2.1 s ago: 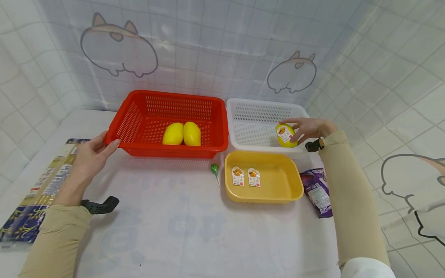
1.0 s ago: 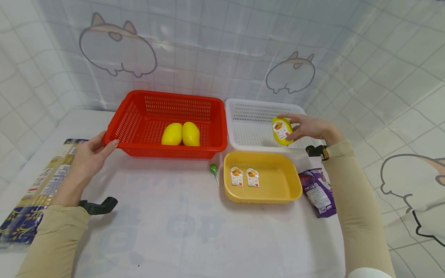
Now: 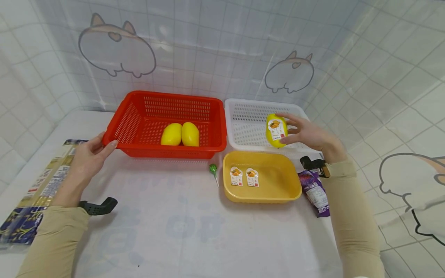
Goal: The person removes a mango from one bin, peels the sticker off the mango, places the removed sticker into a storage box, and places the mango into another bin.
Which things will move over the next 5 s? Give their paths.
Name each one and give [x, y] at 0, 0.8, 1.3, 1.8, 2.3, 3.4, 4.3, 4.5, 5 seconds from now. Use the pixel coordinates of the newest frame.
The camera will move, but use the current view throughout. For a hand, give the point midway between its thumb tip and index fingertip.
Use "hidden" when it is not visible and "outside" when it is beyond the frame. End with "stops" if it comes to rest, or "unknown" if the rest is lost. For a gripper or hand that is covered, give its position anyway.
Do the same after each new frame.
yellow mango: [277, 131] [267, 136] [255, 144] [239, 151] [224, 157] [197, 183] [189, 193] stops
white fruit label sticker: [277, 129] [269, 136] [257, 142] [240, 149] [226, 155] [196, 184] [185, 194] stops
left hand: [102, 135] [102, 135] [101, 134] [102, 135] [101, 135] [101, 135] [106, 131] [124, 132] [157, 159]
right hand: [272, 128] [264, 134] [253, 141] [236, 149] [221, 155] [190, 182] [180, 192] stops

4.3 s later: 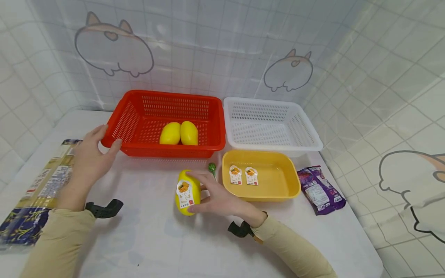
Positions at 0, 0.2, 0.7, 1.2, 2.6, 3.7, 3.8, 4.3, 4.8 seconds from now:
white fruit label sticker: [184, 194] [184, 194] [184, 195] [187, 190] [196, 188] stops
left hand: [103, 131] [122, 132] [156, 159] [174, 186] [187, 190] stops
right hand: [179, 192] [178, 193] [179, 195] [181, 189] [190, 186] stops

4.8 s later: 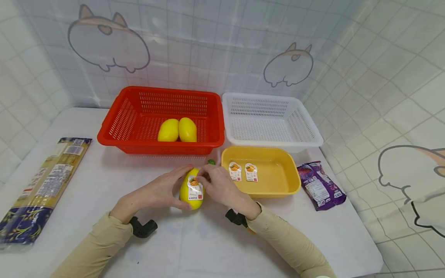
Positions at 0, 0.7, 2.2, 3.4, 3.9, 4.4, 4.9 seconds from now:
white fruit label sticker: [195, 188] [195, 188] [206, 173] [217, 160] [223, 158] [232, 157] [242, 157]
right hand: [190, 180] [189, 181] [200, 166] [214, 160] [220, 159] [229, 159] [238, 157]

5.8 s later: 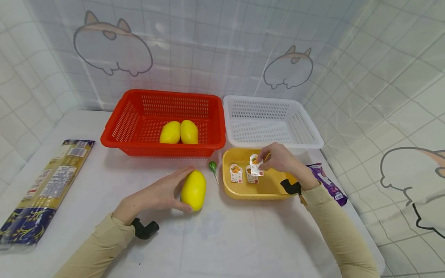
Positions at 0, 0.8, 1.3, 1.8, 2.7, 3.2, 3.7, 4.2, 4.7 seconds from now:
white fruit label sticker: [257, 164] [264, 171] [267, 173] stops
right hand: [253, 167] [261, 173] [263, 175] [263, 177] [262, 176] [262, 177] [263, 176] stops

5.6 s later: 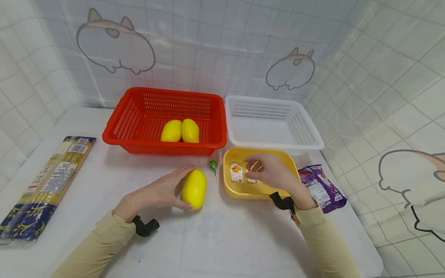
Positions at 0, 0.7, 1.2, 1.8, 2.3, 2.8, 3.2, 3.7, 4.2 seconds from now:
right hand: [238, 171] [208, 173] [191, 178] [186, 179] [185, 179] [185, 178] [186, 179] [185, 182] [184, 183]

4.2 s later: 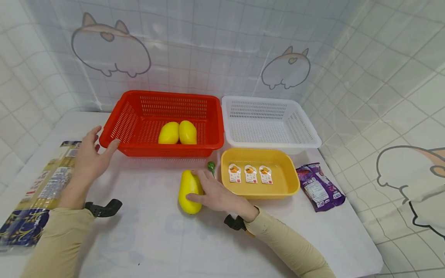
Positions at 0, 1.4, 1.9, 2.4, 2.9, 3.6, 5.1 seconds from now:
yellow mango: [191, 192] [190, 189] [193, 178] [196, 163] [197, 145] [197, 129] [202, 125]
right hand: [182, 185] [179, 182] [183, 170] [186, 154] [187, 136] [186, 120] [190, 117]

